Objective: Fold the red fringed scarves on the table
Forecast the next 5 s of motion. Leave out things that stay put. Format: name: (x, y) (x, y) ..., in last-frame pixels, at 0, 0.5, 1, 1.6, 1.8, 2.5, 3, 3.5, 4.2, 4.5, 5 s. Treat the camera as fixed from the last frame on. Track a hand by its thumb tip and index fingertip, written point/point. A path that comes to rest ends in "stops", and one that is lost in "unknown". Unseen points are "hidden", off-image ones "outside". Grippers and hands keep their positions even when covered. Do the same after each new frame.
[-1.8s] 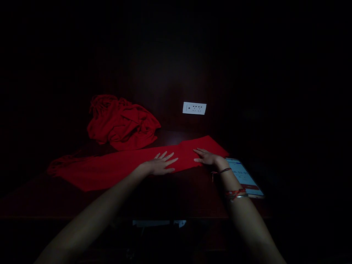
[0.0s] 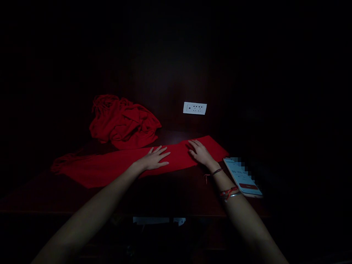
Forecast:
left hand: (169, 164)/(170, 153) (158, 166)/(172, 160) (165, 160)/(167, 157) (167, 165)/(169, 158) (165, 174)/(169, 158) (170, 156)/(171, 151) (176, 152)/(179, 147) (177, 153)/(180, 147) (163, 163)/(166, 160) (161, 160)/(162, 160) (153, 162)/(155, 162)
right hand: (190, 151)/(188, 142) (182, 168)/(176, 161) (181, 159)/(180, 160) (180, 158)/(179, 159) (182, 159)/(180, 161) (180, 164)/(180, 166) (183, 163)/(182, 166) (181, 163)/(181, 165) (181, 157)/(181, 159) (173, 163)/(173, 159) (173, 159)/(173, 158)

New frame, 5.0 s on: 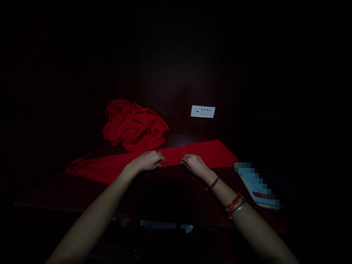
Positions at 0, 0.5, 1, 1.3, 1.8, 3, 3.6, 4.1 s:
left hand: (161, 165)/(163, 165) (153, 166)/(158, 163) (140, 167)/(142, 166) (140, 166)/(143, 165) (141, 166)/(141, 167) (97, 199)/(115, 173) (109, 186)/(122, 182) (140, 173)/(146, 165)
right hand: (181, 163)/(181, 162) (174, 164)/(176, 165) (175, 162)/(177, 163) (164, 174)/(162, 160) (154, 167)/(156, 168) (155, 170)/(157, 170) (154, 175)/(154, 175) unknown

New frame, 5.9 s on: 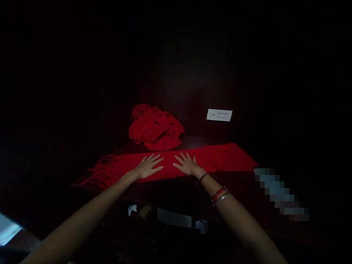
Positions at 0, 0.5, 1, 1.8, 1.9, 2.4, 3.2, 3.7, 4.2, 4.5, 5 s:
red fringed scarf: (172, 163) (172, 163) (172, 163) (172, 163) (172, 163) (172, 163) (172, 163) (168, 164) (167, 162) (167, 161) (165, 160)
left hand: (162, 168)/(163, 158) (140, 164)/(141, 155) (137, 159)/(132, 154) (166, 165)/(164, 156) (166, 165)/(164, 156) (176, 160)/(175, 153) (152, 162)/(155, 156) (165, 155)/(168, 153) (159, 152)/(158, 153) (151, 153)/(152, 153) (158, 150)/(156, 150)

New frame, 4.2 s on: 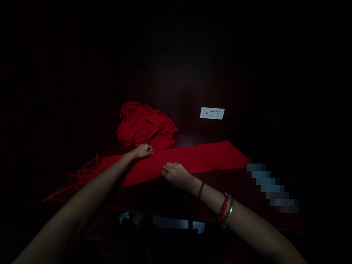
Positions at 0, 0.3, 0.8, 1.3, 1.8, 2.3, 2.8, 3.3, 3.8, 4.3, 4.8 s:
red fringed scarf: (162, 163) (162, 162) (160, 162) (200, 142) (221, 156) (214, 156) (195, 159) stops
left hand: (152, 153)/(152, 155) (144, 154)/(144, 155) (151, 151)/(149, 151) (194, 119)/(196, 117) (223, 136)/(221, 132) (210, 154)/(208, 148) (190, 154)/(191, 150) (185, 153)/(183, 148) (181, 152)/(181, 148) (186, 155)/(185, 150) (187, 157)/(186, 150)
right hand: (165, 175)/(165, 175) (168, 171)/(164, 168) (169, 169)/(163, 165) (226, 138)/(219, 134) (249, 154)/(244, 154) (231, 153)/(231, 152) (202, 151)/(203, 141) (197, 154)/(200, 149) (198, 153)/(199, 148) (196, 156)/(197, 150) (192, 158)/(195, 150)

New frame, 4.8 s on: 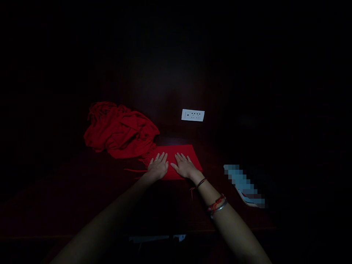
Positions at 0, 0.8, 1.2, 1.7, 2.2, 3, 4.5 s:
left hand: (166, 162)/(165, 154) (165, 153)/(166, 149) (151, 151)/(151, 149) (142, 149)/(142, 148) (146, 148)/(147, 146) (139, 163)/(139, 160) (154, 154)/(158, 151)
right hand: (171, 163)/(175, 154) (170, 154)/(173, 148) (175, 157)/(180, 146) (156, 177)/(156, 162) (175, 149)/(172, 149) (211, 147)/(215, 150) (181, 156)/(178, 153)

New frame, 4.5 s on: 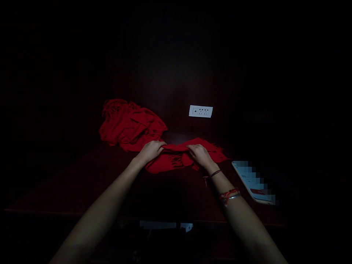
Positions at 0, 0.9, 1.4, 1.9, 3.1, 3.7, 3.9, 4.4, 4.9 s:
red fringed scarf: (180, 155) (183, 149) (167, 154) (153, 166) (149, 162) (145, 163) (145, 163) (143, 162) (143, 161)
left hand: (163, 148)/(167, 145) (154, 145)/(158, 140) (113, 147)/(122, 141) (142, 161)/(141, 155) (158, 161)/(156, 153) (164, 164)/(162, 155) (153, 162)/(149, 155) (163, 161)/(158, 156) (173, 158)/(168, 157)
right hand: (189, 151)/(186, 147) (209, 142)/(204, 139) (189, 151)/(183, 149) (171, 163)/(169, 157) (232, 142)/(231, 134) (187, 161)/(185, 156) (195, 154)/(198, 147) (209, 150)/(212, 152) (229, 140)/(225, 135)

